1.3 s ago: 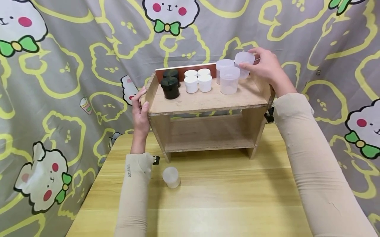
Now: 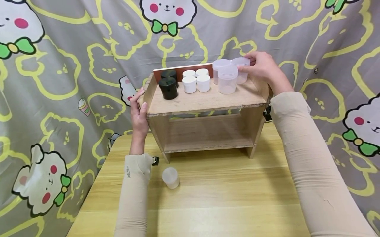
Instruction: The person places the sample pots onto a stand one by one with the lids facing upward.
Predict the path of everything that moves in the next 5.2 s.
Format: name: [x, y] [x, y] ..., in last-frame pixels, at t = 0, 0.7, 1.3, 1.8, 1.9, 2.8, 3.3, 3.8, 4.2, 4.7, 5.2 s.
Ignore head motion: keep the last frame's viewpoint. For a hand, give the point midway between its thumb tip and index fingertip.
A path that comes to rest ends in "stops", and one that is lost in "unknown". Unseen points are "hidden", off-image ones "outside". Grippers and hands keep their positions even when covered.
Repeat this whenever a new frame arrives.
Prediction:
translucent plastic sample pot: [171, 178] [171, 178] [171, 178] [171, 178] [171, 178] [170, 177] [174, 179] [184, 170] [193, 158] [207, 130] [240, 80]
right hand: [243, 59] [246, 53] [217, 73] [182, 136] [177, 145] [168, 178] [172, 178] [182, 170] [192, 156] [209, 126] [245, 73]

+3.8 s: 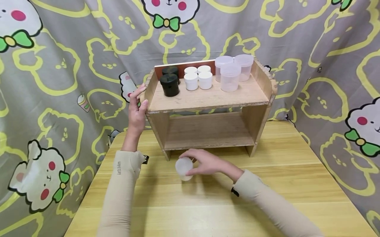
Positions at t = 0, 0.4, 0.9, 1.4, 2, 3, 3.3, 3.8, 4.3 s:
translucent plastic sample pot: [185, 169] [194, 156] [210, 129] [245, 77] [259, 61] [251, 72] stops
right hand: [183, 168] [193, 154] [211, 124] [249, 70] [263, 51] [254, 61] stops

